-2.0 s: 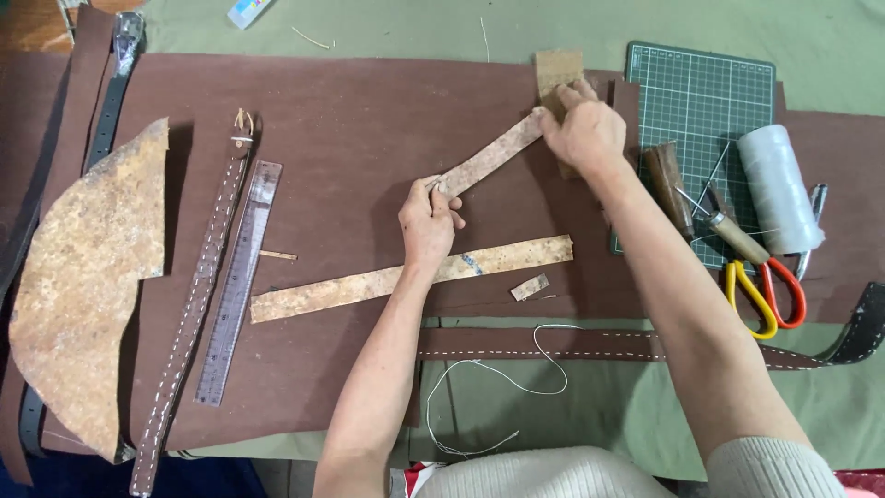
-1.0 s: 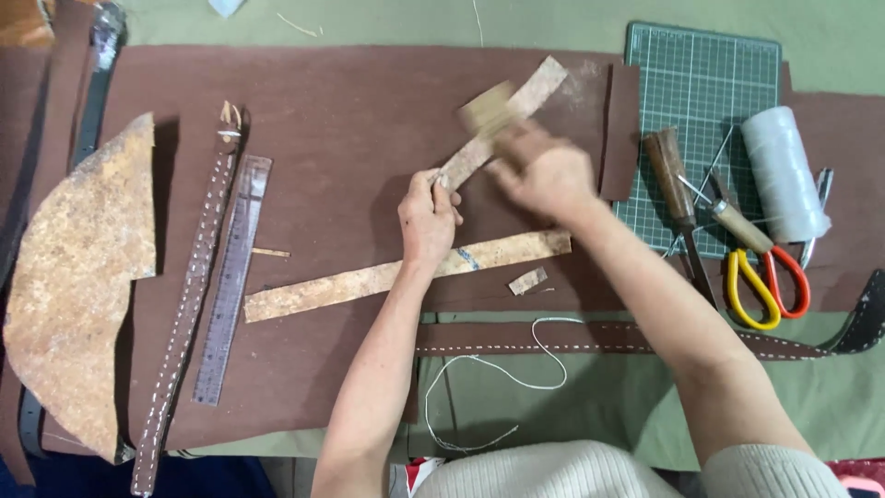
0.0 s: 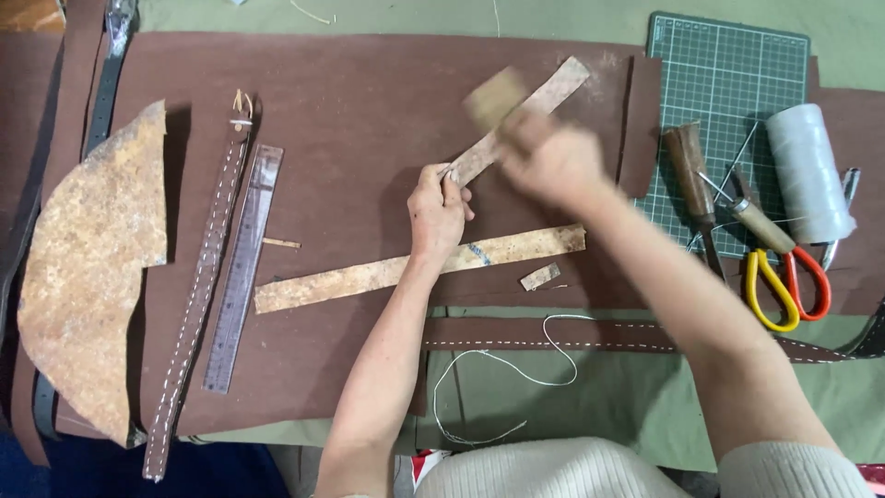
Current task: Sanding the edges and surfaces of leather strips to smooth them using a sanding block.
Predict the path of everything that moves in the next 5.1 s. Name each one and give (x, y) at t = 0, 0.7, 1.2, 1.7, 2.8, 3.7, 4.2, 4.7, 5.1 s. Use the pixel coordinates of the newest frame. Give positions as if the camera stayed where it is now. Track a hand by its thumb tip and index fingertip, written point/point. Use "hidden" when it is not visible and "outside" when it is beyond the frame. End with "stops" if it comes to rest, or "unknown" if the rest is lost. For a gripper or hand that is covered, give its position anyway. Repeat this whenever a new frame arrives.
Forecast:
short mottled tan leather strip: (514, 123) (511, 129) (467, 79) (473, 140) (463, 135) (460, 141) (465, 139) (470, 132) (475, 146)
piece of sandpaper: (505, 118) (576, 69) (498, 157) (532, 194) (526, 81) (472, 140) (466, 143) (475, 138) (522, 103)
left hand: (448, 178)/(455, 174) (446, 177)/(452, 171) (460, 169)/(463, 157) (462, 189)/(469, 160) (448, 168)/(468, 161) (450, 164)/(469, 195) (454, 166)/(475, 197) (458, 166)/(481, 192) (458, 171)/(475, 172)
right hand: (501, 150)/(522, 128) (554, 85)/(572, 67) (499, 140)/(479, 128) (559, 196)/(530, 188) (504, 112)/(514, 88) (470, 171)/(468, 141) (470, 177)/(466, 148) (478, 172)/(474, 139) (514, 132)/(521, 101)

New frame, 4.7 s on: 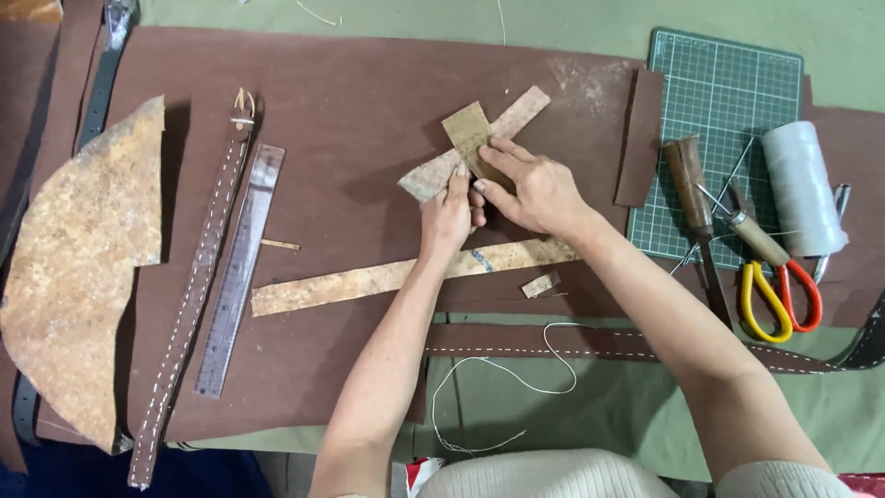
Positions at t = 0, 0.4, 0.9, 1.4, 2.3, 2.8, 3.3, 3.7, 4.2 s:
short mottled tan leather strip: (474, 144) (479, 157) (482, 152) (485, 149) (485, 153) (486, 150) (485, 154) (454, 137) (376, 120)
piece of sandpaper: (480, 149) (526, 117) (531, 118) (539, 111) (512, 127) (506, 135) (513, 130) (655, 151) (728, 202)
left hand: (462, 176)/(483, 203) (462, 182)/(477, 183) (465, 181)/(479, 184) (469, 182)/(483, 185) (473, 182)/(486, 191) (474, 178)/(492, 195) (471, 182)/(486, 193) (457, 175)/(468, 175) (343, 168)/(367, 150)
right hand: (482, 183)/(478, 151) (518, 144)/(525, 115) (510, 152)/(519, 121) (522, 138)/(532, 110) (503, 163)/(509, 131) (500, 176)/(504, 145) (500, 171)/(505, 141) (655, 185)/(659, 140) (727, 265)/(743, 195)

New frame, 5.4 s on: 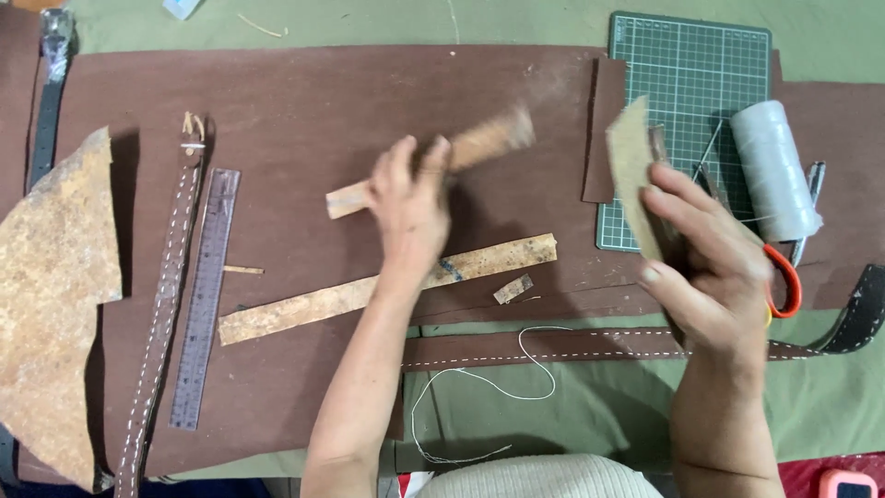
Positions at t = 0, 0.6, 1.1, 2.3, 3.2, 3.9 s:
short mottled tan leather strip: (434, 162) (440, 169) (439, 172) (401, 123) (461, 169) (435, 160)
piece of sandpaper: (643, 201) (532, 120) (515, 128) (529, 160) (439, 184) (542, 298)
left hand: (442, 158)/(435, 155) (423, 197)/(411, 168) (424, 198)/(412, 170) (391, 156)/(395, 152) (392, 165)/(396, 171) (393, 178)/(357, 169)
right hand: (637, 267)/(654, 192) (506, 167)/(515, 141) (495, 168)/(507, 136) (519, 197)/(537, 140) (438, 224)/(443, 188) (536, 323)/(544, 273)

